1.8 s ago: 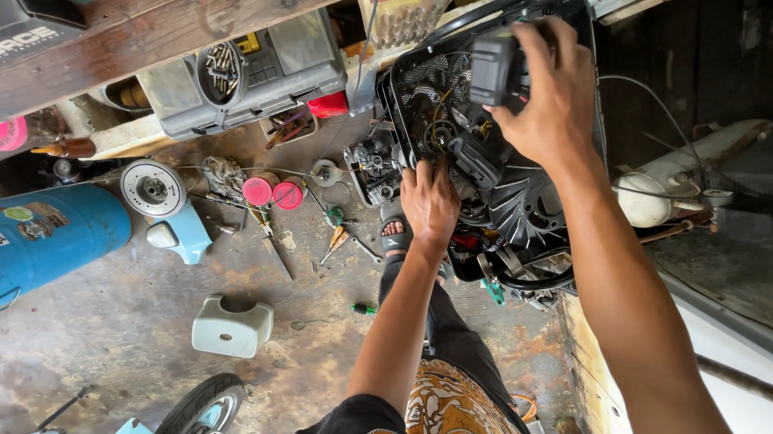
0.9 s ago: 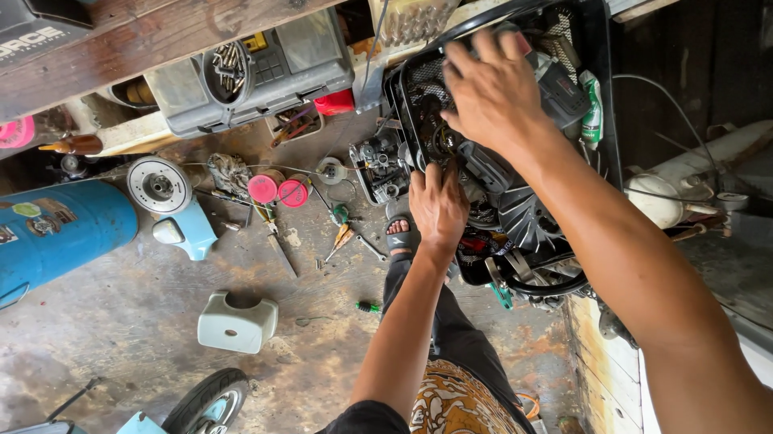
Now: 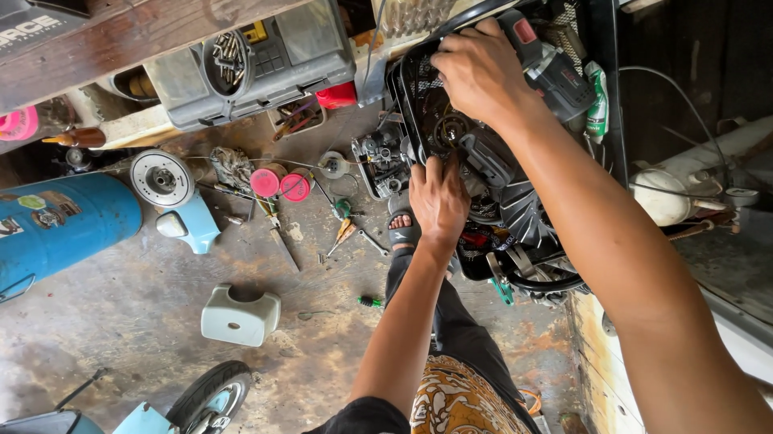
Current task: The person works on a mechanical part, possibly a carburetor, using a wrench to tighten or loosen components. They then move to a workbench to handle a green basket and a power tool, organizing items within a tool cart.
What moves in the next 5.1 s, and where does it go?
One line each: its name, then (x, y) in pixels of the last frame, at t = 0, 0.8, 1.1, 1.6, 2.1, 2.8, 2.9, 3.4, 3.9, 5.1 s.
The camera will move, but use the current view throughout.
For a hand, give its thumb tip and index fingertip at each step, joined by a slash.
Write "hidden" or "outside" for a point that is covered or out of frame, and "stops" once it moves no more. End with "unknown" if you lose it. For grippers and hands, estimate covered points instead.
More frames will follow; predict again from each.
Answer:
gray battery pack with red button: (507, 42) (480, 78) stops
black cordless impact wrench: (531, 108) (531, 108) (539, 118) (548, 111) (539, 119) (523, 121) (521, 117) stops
left hand: (459, 176)/(453, 150) (454, 175)/(454, 152) (454, 175)/(460, 153) (452, 173)/(449, 156) (459, 170)/(446, 143) (450, 165)/(452, 142) (448, 164)/(452, 141) (430, 125)/(444, 104) (416, 127)/(430, 120) (469, 267)/(469, 255)
right hand: (447, 74)/(438, 67) (481, 152)/(489, 118) (508, 172)/(522, 141) (578, 122)/(586, 100) (544, 144)/(544, 115) (498, 172)/(527, 118) (504, 167)/(533, 118) (537, 223)/(556, 200) (563, 222)/(573, 214) (564, 221)/(562, 215)

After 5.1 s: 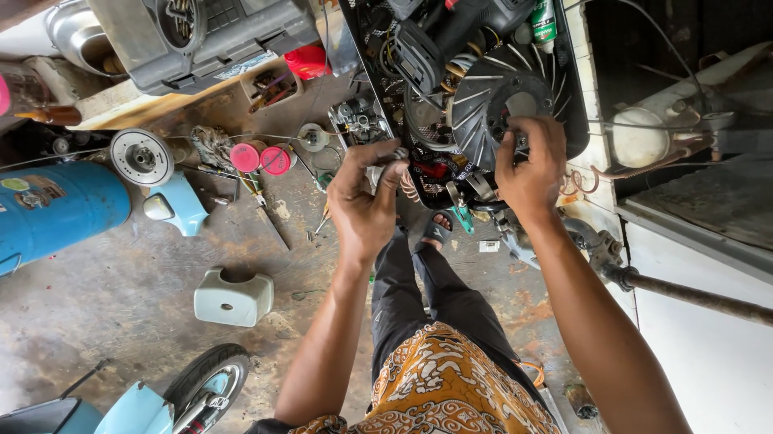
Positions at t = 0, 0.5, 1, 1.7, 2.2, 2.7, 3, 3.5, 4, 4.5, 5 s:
small metal bolt: (400, 153) (408, 170) (421, 184) (414, 147) (414, 120) hidden hidden hidden (321, 254) (334, 258) hidden
small flat gray piece: (522, 107) (523, 110) (524, 109) (529, 109) (530, 109) (531, 115) (530, 118) (527, 129) (518, 223) (409, 238) (415, 242)
left hand: (398, 159)/(394, 144) (405, 179)/(418, 168) (409, 193)/(440, 186) (417, 152)/(412, 145) (415, 130)/(412, 124) (420, 133)/(411, 124) (421, 141)/(411, 130) (387, 197)/(411, 213) (318, 260)/(339, 258) (329, 256)/(340, 253) (312, 279)/(320, 276)
right hand: (513, 132)/(510, 125) (519, 134)/(512, 129) (520, 133)/(513, 128) (523, 134)/(516, 128) (523, 137)/(516, 131) (527, 141)/(516, 135) (523, 140)/(515, 137) (532, 139)/(528, 137) (502, 220)/(506, 211) (405, 255)/(399, 246) (415, 270)/(410, 262)

